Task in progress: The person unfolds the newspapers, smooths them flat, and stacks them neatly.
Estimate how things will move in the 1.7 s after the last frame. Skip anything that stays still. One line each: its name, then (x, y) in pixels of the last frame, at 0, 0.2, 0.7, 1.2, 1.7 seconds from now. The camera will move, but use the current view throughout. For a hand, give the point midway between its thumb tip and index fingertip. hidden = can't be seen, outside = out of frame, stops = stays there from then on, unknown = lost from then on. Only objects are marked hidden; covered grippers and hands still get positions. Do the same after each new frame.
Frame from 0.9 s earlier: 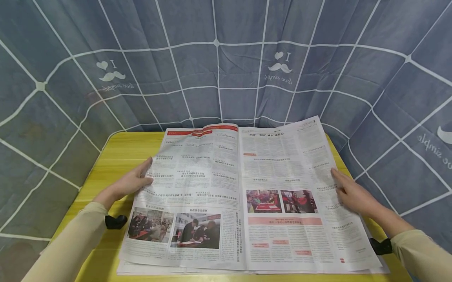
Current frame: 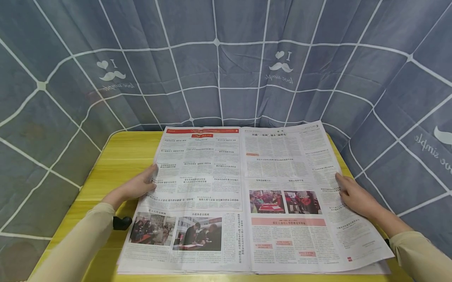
right hand: (336, 182) (336, 183) (335, 184) (339, 194) unknown

